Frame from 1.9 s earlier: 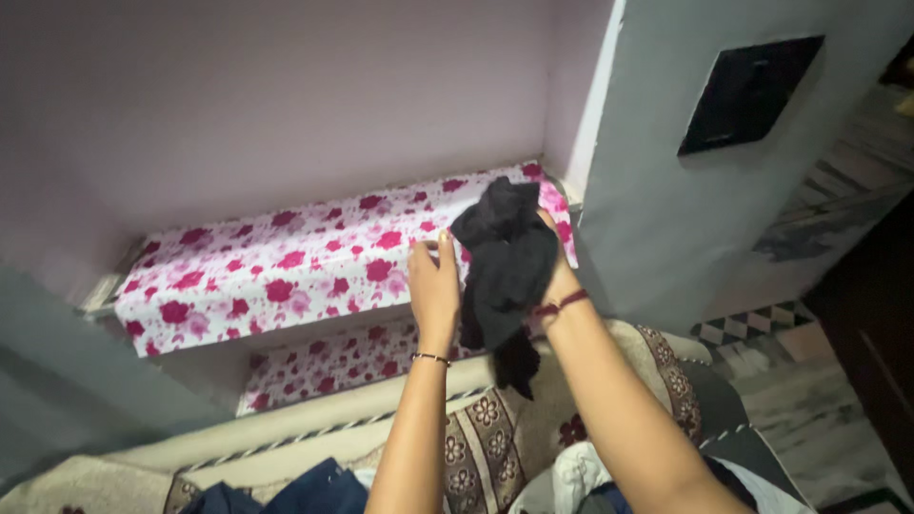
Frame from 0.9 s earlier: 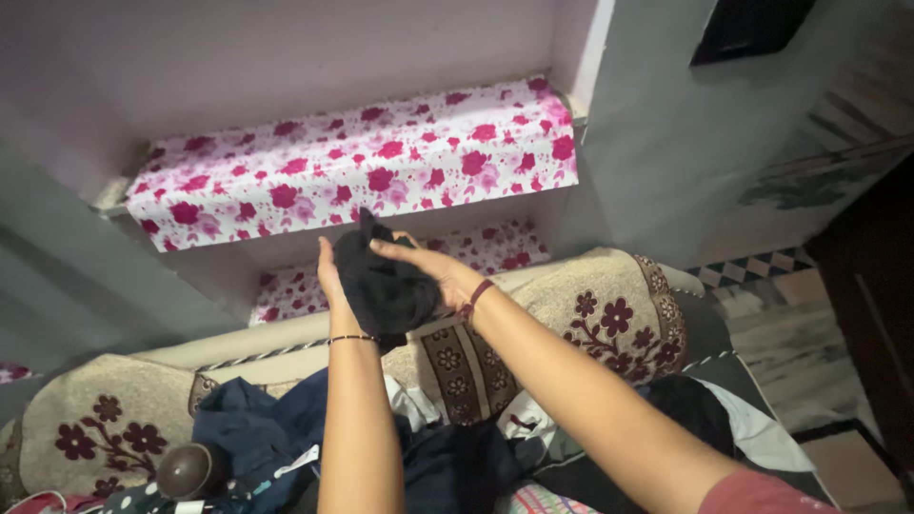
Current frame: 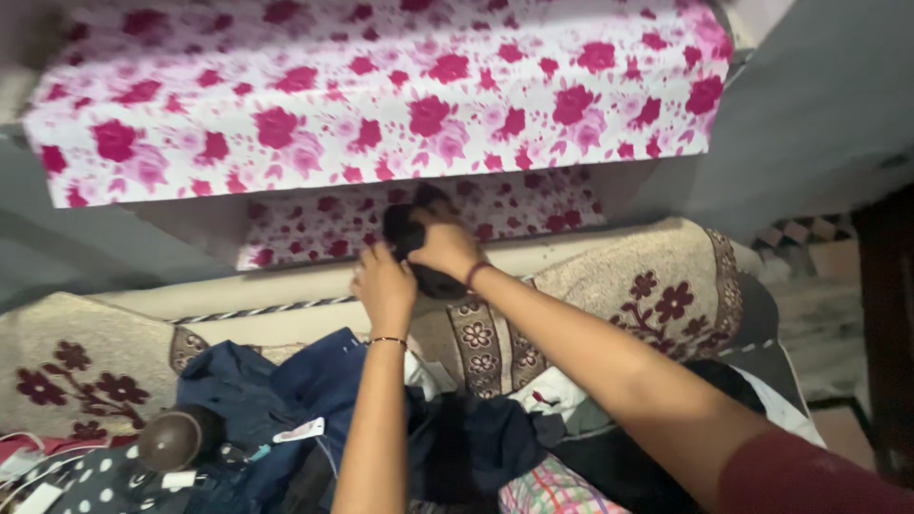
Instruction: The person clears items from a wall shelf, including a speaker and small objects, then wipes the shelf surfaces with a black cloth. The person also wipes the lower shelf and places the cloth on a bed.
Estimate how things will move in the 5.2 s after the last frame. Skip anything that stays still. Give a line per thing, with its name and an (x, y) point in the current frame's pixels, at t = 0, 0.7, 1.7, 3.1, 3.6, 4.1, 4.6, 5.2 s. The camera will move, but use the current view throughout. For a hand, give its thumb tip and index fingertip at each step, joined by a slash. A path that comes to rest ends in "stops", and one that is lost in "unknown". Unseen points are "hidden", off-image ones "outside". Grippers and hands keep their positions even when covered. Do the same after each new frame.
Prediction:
black cloth: (418, 237) (408, 235) (419, 217) (468, 200) (403, 221) (399, 212) (298, 199) (317, 205)
left hand: (405, 265)/(383, 250) (401, 279)/(376, 262) (418, 261)/(410, 239) (403, 266)/(398, 242) (369, 268)/(350, 240) (336, 260)/(306, 239) (283, 246)/(245, 220) (311, 246)/(289, 215)
right hand: (413, 254)/(411, 214) (391, 238)/(377, 214) (419, 231)/(411, 225) (468, 227)/(470, 202) (367, 255)/(350, 215) (352, 242)/(368, 207) (256, 240)/(244, 223) (297, 228)/(293, 207)

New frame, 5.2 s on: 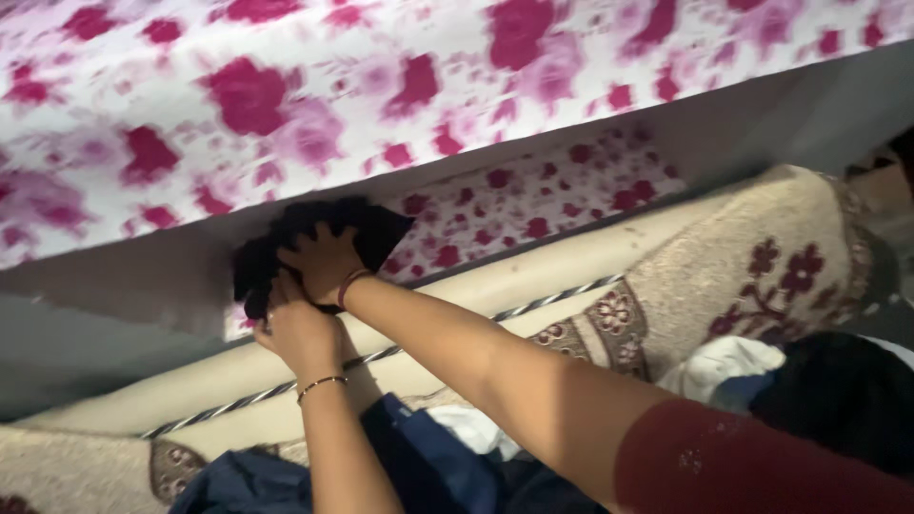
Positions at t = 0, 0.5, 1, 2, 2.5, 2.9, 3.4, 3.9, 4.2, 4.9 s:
black cloth: (314, 243) (479, 202) (615, 145) (606, 157) (603, 165) (596, 172) (602, 169) (448, 199) (423, 207) (469, 340)
left hand: (319, 298)/(283, 264) (500, 232)/(463, 193) (601, 219)/(590, 162) (601, 219)/(586, 182) (592, 217)/(569, 181) (589, 219)/(560, 181) (594, 217)/(557, 188) (464, 230)/(430, 206) (466, 218)/(446, 194) (515, 408)/(443, 319)
right hand: (296, 278)/(285, 252) (460, 209)/(450, 180) (579, 157)/(615, 124) (569, 160)/(612, 160) (559, 184)/(600, 146) (553, 190)/(585, 167) (566, 179)/(614, 149) (429, 217)/(443, 196) (448, 204)/(426, 189) (480, 253)/(404, 260)

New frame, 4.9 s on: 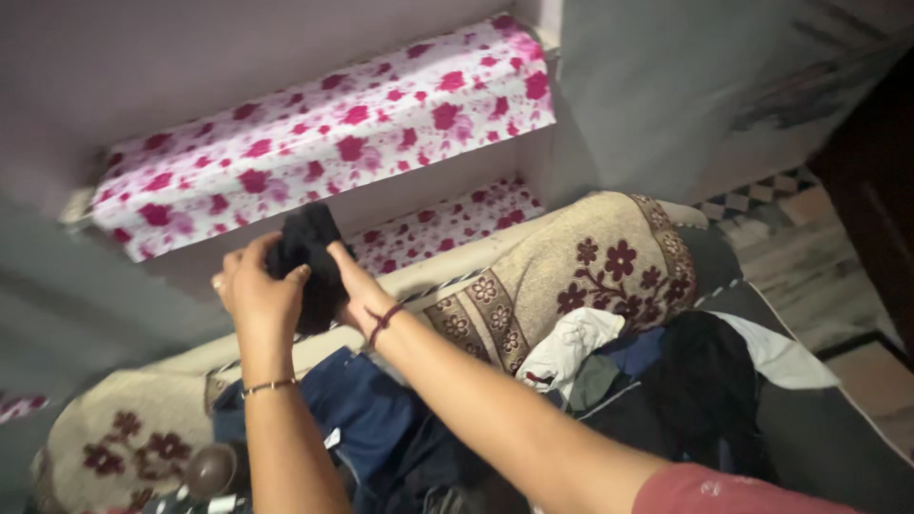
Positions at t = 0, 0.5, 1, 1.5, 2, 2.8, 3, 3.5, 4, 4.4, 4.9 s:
black cloth: (311, 266) (247, 199) (199, 179) (258, 383) (313, 448) outside outside outside outside outside outside
left hand: (307, 271)/(275, 235) (236, 189)/(184, 161) (190, 186)/(116, 138) (237, 416)/(147, 369) outside/(233, 457) outside outside outside outside outside outside
right hand: (328, 239)/(301, 246) (256, 139)/(238, 163) (207, 110)/(186, 143) (268, 277)/(242, 318) (325, 339)/(310, 381) outside outside outside outside outside unknown

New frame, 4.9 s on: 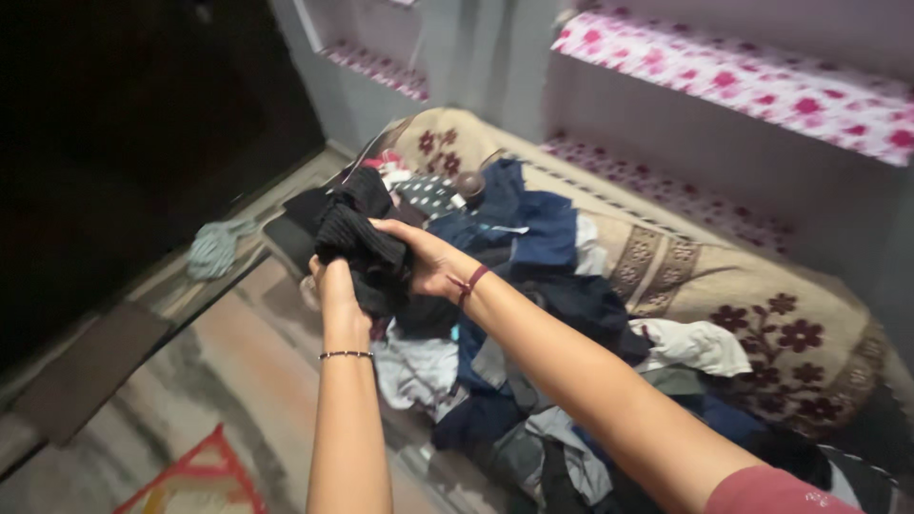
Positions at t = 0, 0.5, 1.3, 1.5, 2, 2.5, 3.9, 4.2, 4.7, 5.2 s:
black cloth: (363, 243) (188, 209) outside outside outside hidden outside outside outside outside
left hand: (338, 243)/(341, 236) (136, 215)/(134, 200) outside outside outside unknown
right hand: (379, 225)/(362, 240) (189, 189)/(184, 202) outside outside outside unknown

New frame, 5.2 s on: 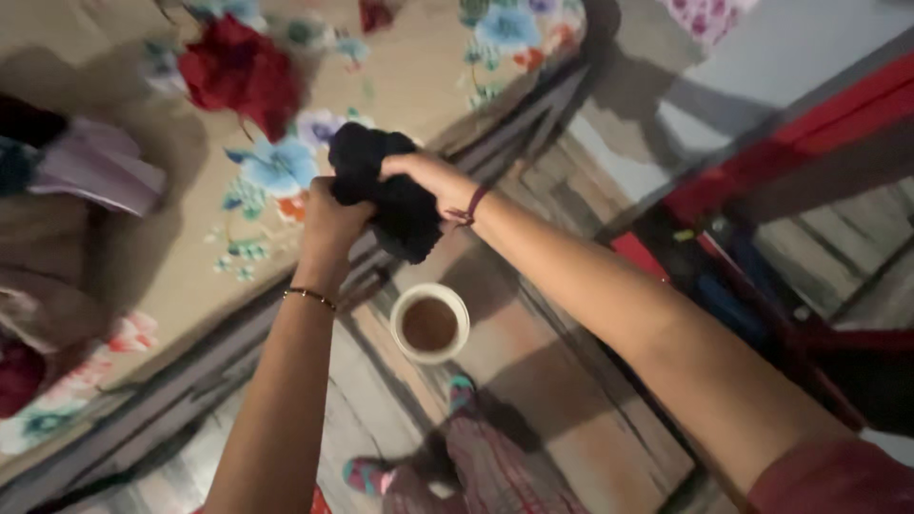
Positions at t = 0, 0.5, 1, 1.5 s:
black cloth: (386, 188) (395, 240) (430, 276) (430, 276)
left hand: (370, 205)/(347, 182) (392, 255)/(376, 243) (388, 252)/(377, 238) (286, 214)/(274, 207)
right hand: (389, 175)/(383, 173) (402, 247)/(397, 229) (398, 244)/(389, 237) (298, 217)/(286, 201)

